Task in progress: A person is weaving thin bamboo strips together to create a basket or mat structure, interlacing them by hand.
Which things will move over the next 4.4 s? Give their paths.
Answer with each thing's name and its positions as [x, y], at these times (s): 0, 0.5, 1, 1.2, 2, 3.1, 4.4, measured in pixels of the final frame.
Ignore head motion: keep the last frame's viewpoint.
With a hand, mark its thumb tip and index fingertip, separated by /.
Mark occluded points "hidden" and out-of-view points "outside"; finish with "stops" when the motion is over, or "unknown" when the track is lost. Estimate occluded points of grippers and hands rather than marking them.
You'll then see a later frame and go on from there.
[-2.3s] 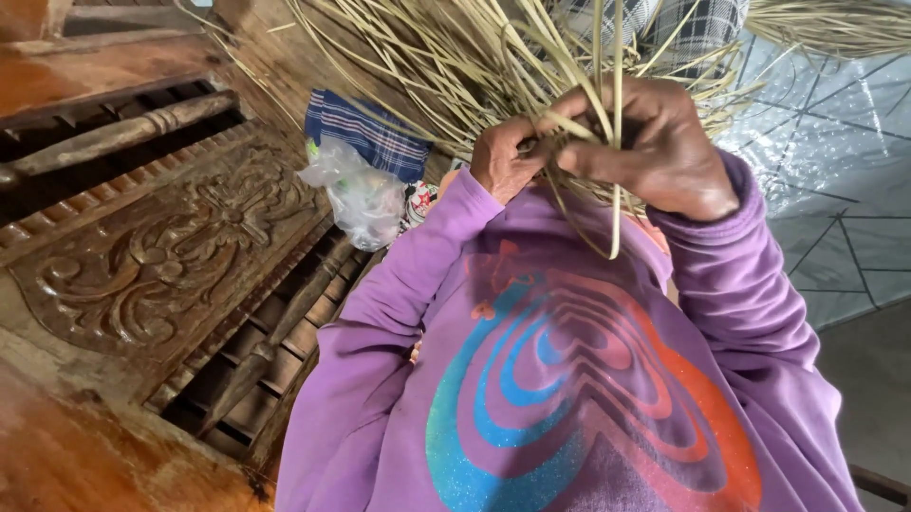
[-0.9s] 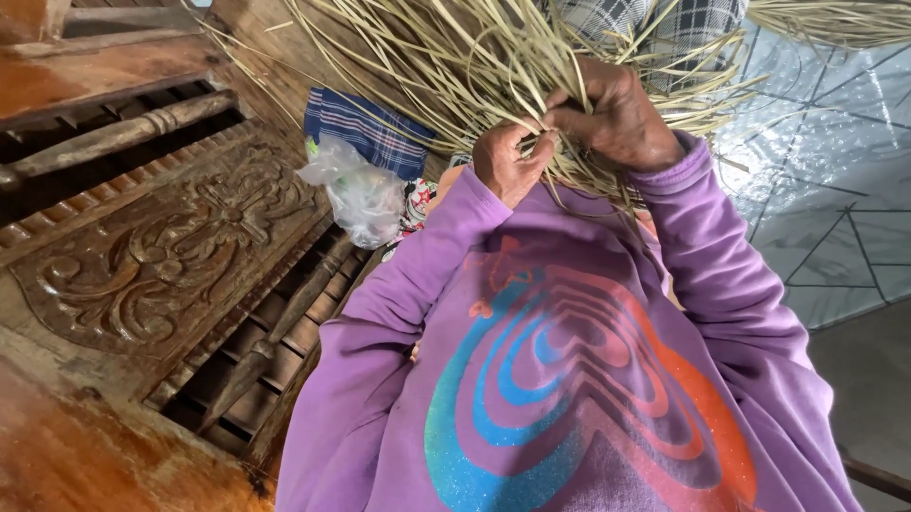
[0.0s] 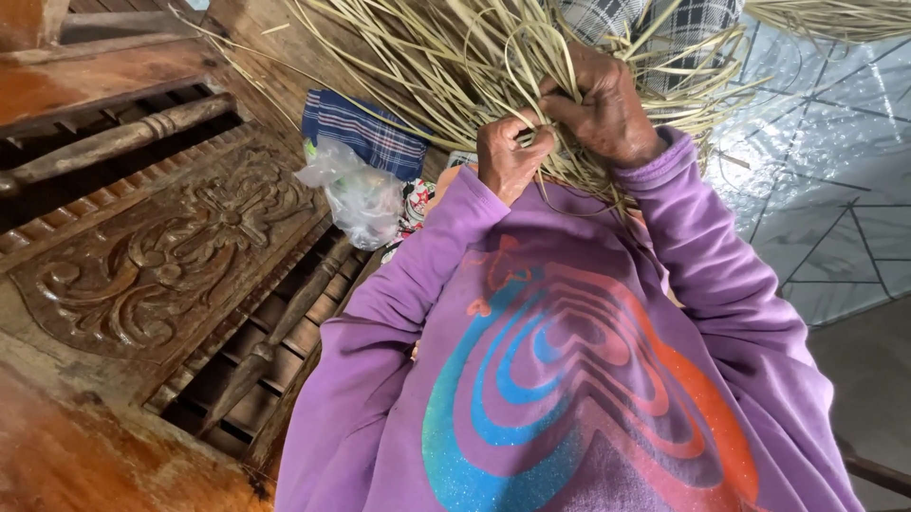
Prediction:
partly woven bundle of bamboo strips: [530, 92] [553, 99] [558, 100] [556, 103] [552, 102] [543, 104] [561, 108]
left hand: [545, 134]/[543, 125] [541, 126]/[544, 118] [538, 127]/[545, 124] [540, 130]/[546, 130] [540, 133]/[543, 131] [545, 145]/[539, 148] [550, 133]/[554, 125]
right hand: [538, 103]/[546, 103] [577, 170]/[568, 177] [592, 183]/[593, 183] [679, 218]/[690, 214] [553, 160]/[565, 163] [547, 137]/[567, 129] [619, 169]/[625, 163]

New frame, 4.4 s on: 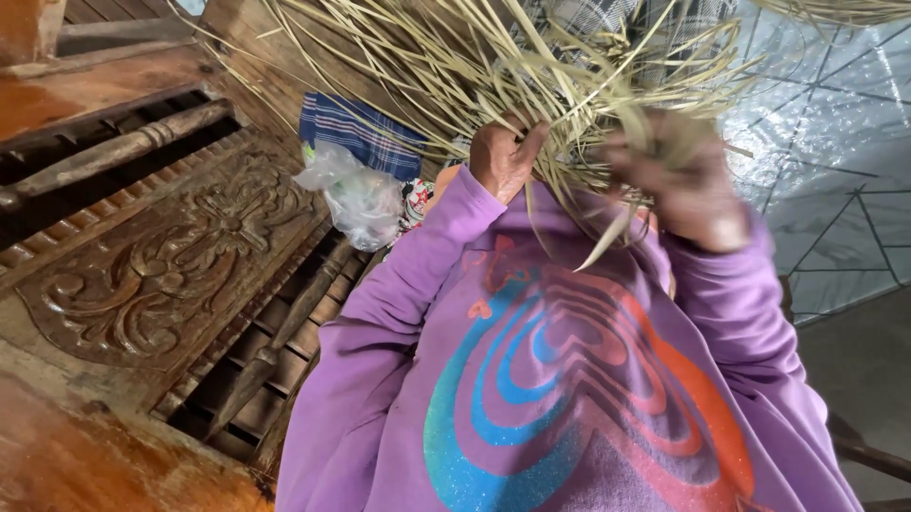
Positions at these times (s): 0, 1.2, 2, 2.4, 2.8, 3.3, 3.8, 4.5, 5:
partly woven bundle of bamboo strips: [552, 102] [547, 102] [537, 99] [533, 99] [559, 108] [554, 107] [555, 104] [546, 106] [542, 111]
left hand: [543, 128]/[546, 120] [543, 140]/[547, 120] [545, 143]/[545, 132] [550, 149]/[552, 128] [537, 141]/[546, 117] [546, 137]/[550, 130] [547, 133]/[550, 128] [556, 144]/[553, 123] [543, 134]/[552, 127]
right hand: [612, 163]/[618, 157] [553, 129]/[554, 133] [548, 120]/[583, 121] [539, 124]/[553, 121] [575, 169]/[578, 166] [647, 228]/[630, 176] [560, 160]/[593, 179] [559, 112]/[568, 125] [563, 124]/[583, 124]

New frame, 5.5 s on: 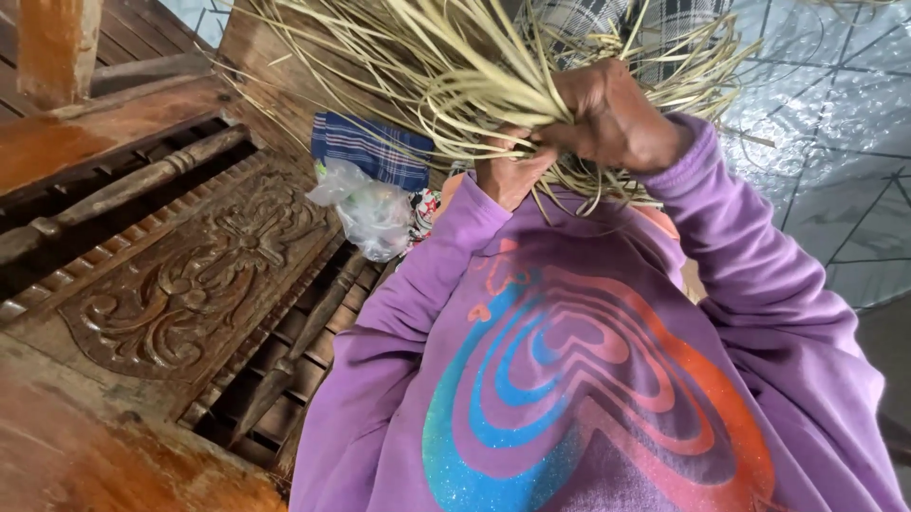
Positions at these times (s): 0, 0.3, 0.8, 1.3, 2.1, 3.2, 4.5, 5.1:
partly woven bundle of bamboo strips: [527, 102] [548, 111] [560, 110] [563, 111] [561, 117] [530, 102] [527, 105] [557, 109]
left hand: [525, 131]/[529, 124] [544, 134]/[538, 118] [548, 132]/[545, 127] [547, 132]/[545, 119] [550, 135]/[545, 129] [547, 147]/[545, 116] [515, 133]/[531, 124] [555, 133]/[546, 121]
right hand: [530, 137]/[545, 138] [566, 182]/[593, 193] [575, 168]/[571, 166] [578, 160]/[574, 160] [570, 169]/[587, 165] [541, 124]/[545, 126] [540, 124]/[564, 124] [583, 173]/[581, 169]

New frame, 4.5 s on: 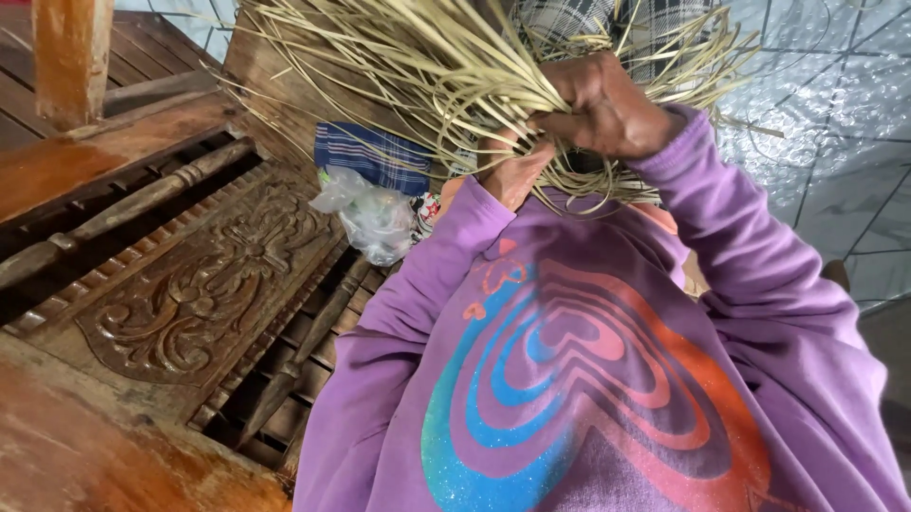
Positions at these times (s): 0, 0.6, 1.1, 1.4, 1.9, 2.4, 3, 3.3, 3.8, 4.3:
partly woven bundle of bamboo strips: [524, 107] [551, 110] [556, 115] [548, 111] [534, 105] [544, 113] [542, 108] [554, 115] [564, 122] [563, 121]
left hand: [516, 135]/[532, 125] [553, 133]/[544, 121] [557, 130]/[554, 122] [553, 133]/[555, 119] [555, 128]/[546, 108] [550, 140]/[546, 124] [547, 143]/[547, 121] [548, 144]/[550, 117] [559, 135]/[564, 122] [554, 130]/[543, 134]
right hand: [532, 125]/[557, 125] [577, 172]/[575, 168] [568, 165]/[598, 175] [559, 136]/[585, 144] [570, 126]/[566, 106] [562, 130]/[589, 122] [554, 132]/[562, 116] [576, 163]/[570, 154] [613, 163]/[635, 152] [581, 146]/[605, 165]

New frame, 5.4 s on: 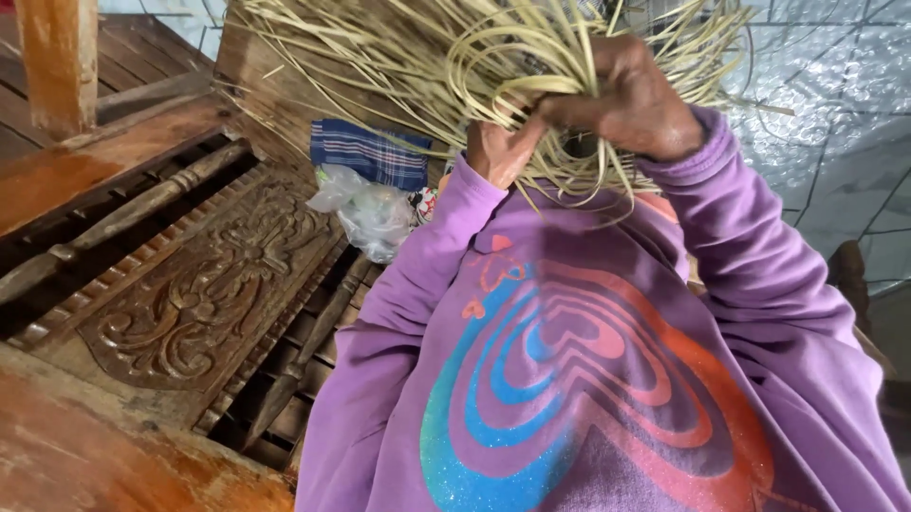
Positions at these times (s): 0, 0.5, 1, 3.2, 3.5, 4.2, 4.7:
partly woven bundle of bamboo strips: [530, 94] [536, 96] [539, 98] [518, 123] [509, 124] [514, 112] [532, 119]
left hand: [514, 106]/[525, 92] [544, 110]/[539, 105] [547, 114]/[546, 103] unknown
right hand: [547, 110]/[550, 100] [573, 92]/[595, 78] [700, 90]/outside [550, 137]/[563, 141] [553, 136]/[557, 139] [649, 173]/[651, 173] [765, 266]/[788, 213]

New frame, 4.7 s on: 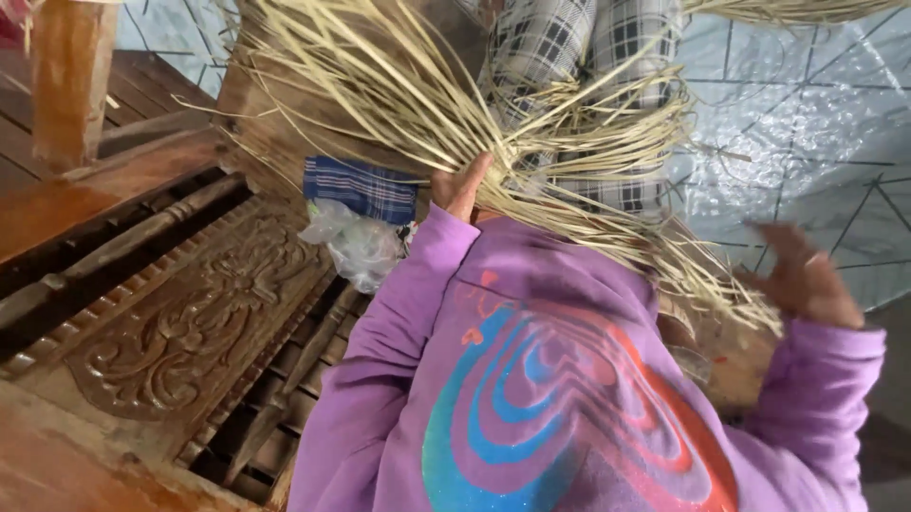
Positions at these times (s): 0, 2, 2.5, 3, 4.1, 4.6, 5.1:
single long bamboo strip: hidden hidden hidden [535, 93] [352, 109] [445, 246] [434, 283]
left hand: [474, 158]/[473, 170] [550, 138]/[562, 109] [509, 115]/[514, 124] [519, 97]/[496, 141] [6, 262]/[42, 252] [47, 298]/[57, 274] [303, 116]/[312, 115]
right hand: [733, 274]/[749, 223] [516, 192]/[516, 192] unknown

